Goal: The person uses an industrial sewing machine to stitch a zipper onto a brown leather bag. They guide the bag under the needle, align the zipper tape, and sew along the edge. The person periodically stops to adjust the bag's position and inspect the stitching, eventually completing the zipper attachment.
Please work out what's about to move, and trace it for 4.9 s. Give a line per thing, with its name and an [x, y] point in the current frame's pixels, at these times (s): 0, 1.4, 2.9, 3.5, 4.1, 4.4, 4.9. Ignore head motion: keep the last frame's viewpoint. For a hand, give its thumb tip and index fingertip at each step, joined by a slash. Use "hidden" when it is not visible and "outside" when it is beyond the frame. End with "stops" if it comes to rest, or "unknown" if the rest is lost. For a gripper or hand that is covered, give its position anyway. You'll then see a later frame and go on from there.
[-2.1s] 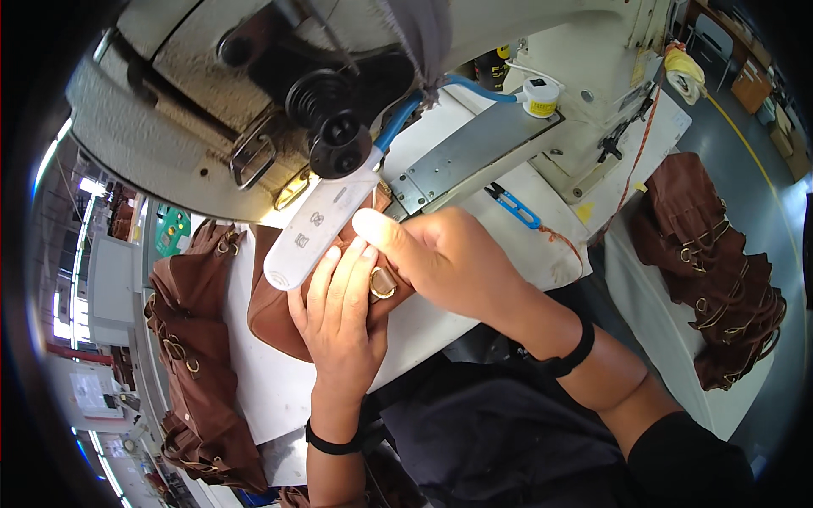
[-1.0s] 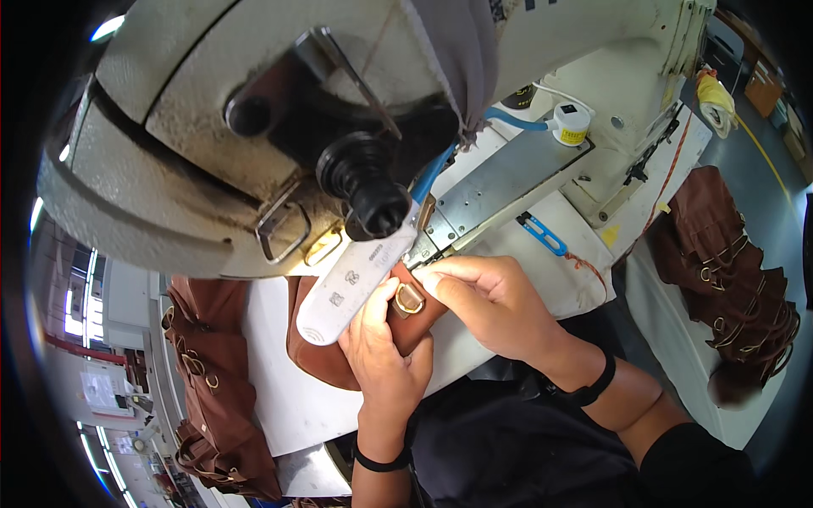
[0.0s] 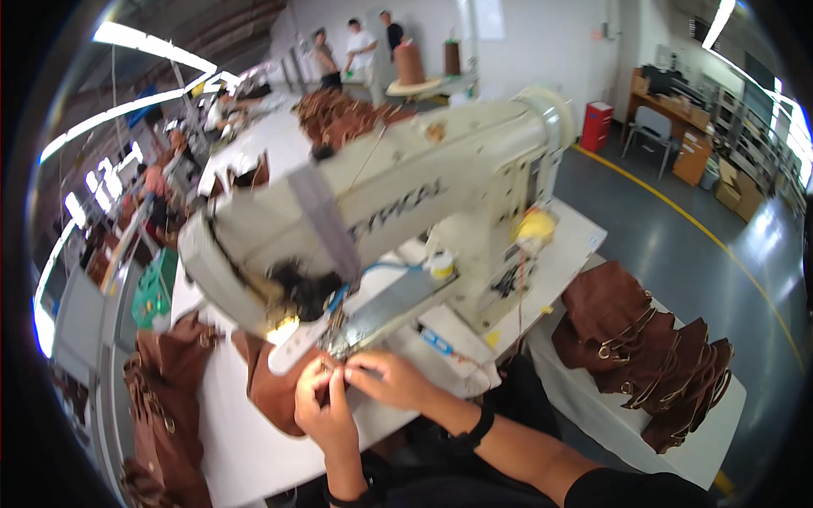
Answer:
brown leather bag with zipper: [286, 387] [283, 378] [307, 401] [324, 417] [322, 409] [314, 406] [307, 402]
left hand: [337, 373]/[331, 375] [319, 353]/[316, 346] [244, 342]/[242, 328] [276, 415]/[280, 393] [356, 410]/[334, 370] [369, 424]/[338, 379] [373, 414]/[329, 363]
right hand: [350, 375]/[349, 369] [342, 359]/[349, 371] [347, 366]/[328, 375] [351, 385]/[342, 376] [351, 380]/[340, 371] [352, 386]/[342, 382] [347, 368]/[338, 366]

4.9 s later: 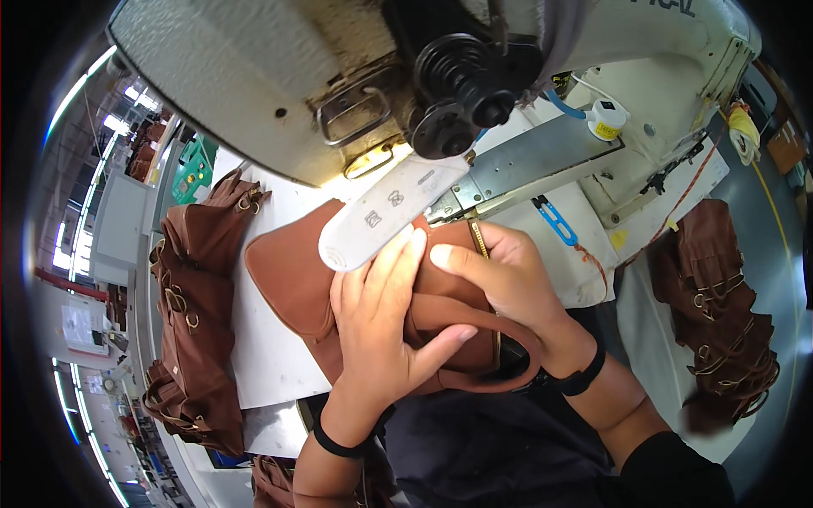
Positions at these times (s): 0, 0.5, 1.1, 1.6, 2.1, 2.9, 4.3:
brown leather bag with zipper: [371, 298] [374, 287] [367, 275] [370, 278] stops
left hand: [467, 324]/[415, 240] [458, 316]/[419, 234] [448, 315]/[423, 231] [449, 309]/[417, 228] [447, 315]/[415, 235] [437, 310]/[417, 234] unknown
right hand: [441, 250]/[425, 244] [444, 220]/[434, 242] [486, 198]/[474, 199] [454, 212]/[468, 193] [446, 204]/[457, 190] [456, 198]/[461, 184] [445, 224]/[477, 266]

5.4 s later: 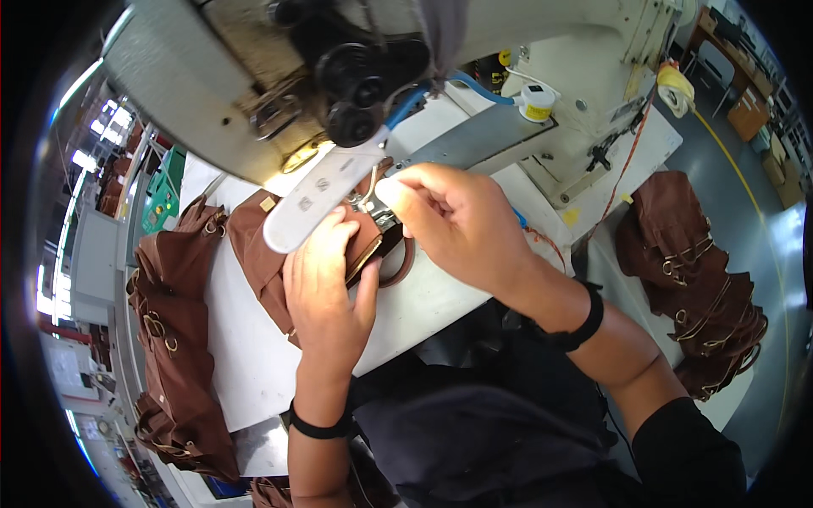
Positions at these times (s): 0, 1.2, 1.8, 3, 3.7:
brown leather bag with zipper: [286, 260] [284, 264] [276, 265] [278, 262] [309, 275]
left hand: [368, 263]/[354, 225] [356, 261]/[361, 236] [348, 262]/[357, 234] [344, 229]/[345, 211] [324, 219]/[324, 211]
right hand: [391, 198]/[397, 207] [371, 234]/[370, 249] [373, 228]/[367, 243] [398, 258]/[396, 261] [314, 275]/[313, 286]

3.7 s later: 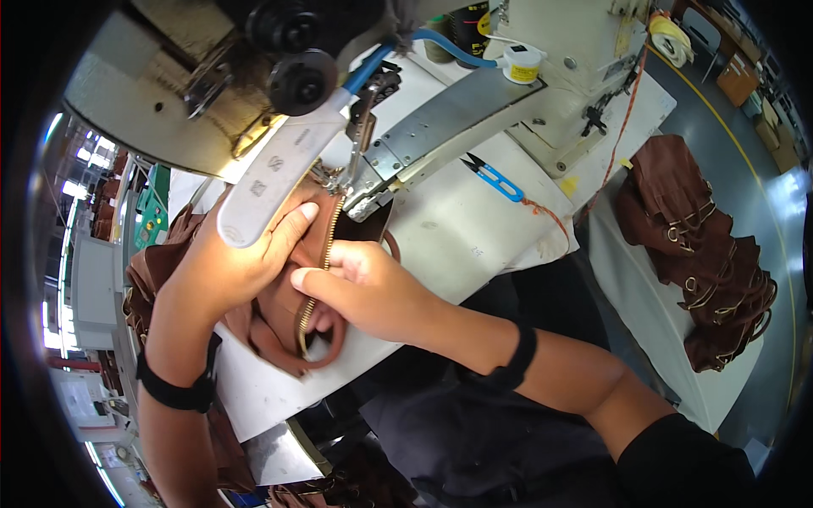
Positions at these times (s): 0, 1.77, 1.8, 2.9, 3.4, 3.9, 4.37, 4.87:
brown leather bag with zipper: [292, 273] [369, 332] [369, 334] [364, 337] [361, 341] [342, 329] [356, 311] [346, 325]
left hand: [302, 212]/[302, 203] [329, 211]/[333, 208] [327, 212]/[332, 210] [321, 213]/[331, 215] [330, 207]/[333, 199] [311, 181]/[325, 166] [337, 161]/[339, 154] [275, 202]/[273, 186]
right hand: [297, 272]/[298, 284] [361, 173]/[375, 181] [359, 174]/[368, 179] [395, 280]/[385, 267] [410, 285]/[417, 300] [394, 256]/[395, 268] [400, 244]/[399, 251] [480, 316]/[482, 323]

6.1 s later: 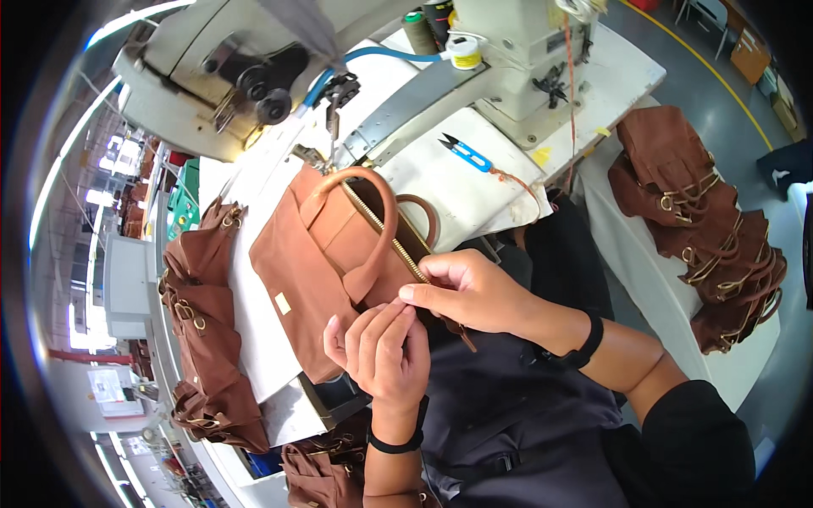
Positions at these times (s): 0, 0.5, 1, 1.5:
brown leather bag with zipper: [333, 264] [325, 261] [345, 271] [349, 255]
left hand: [405, 314]/[410, 310] [403, 266]/[403, 222] [327, 325]/[286, 305] [434, 323]/[372, 262]
right hand: [408, 292]/[428, 311] [406, 291]/[426, 316] [403, 292]/[422, 317] [405, 301]/[425, 330]

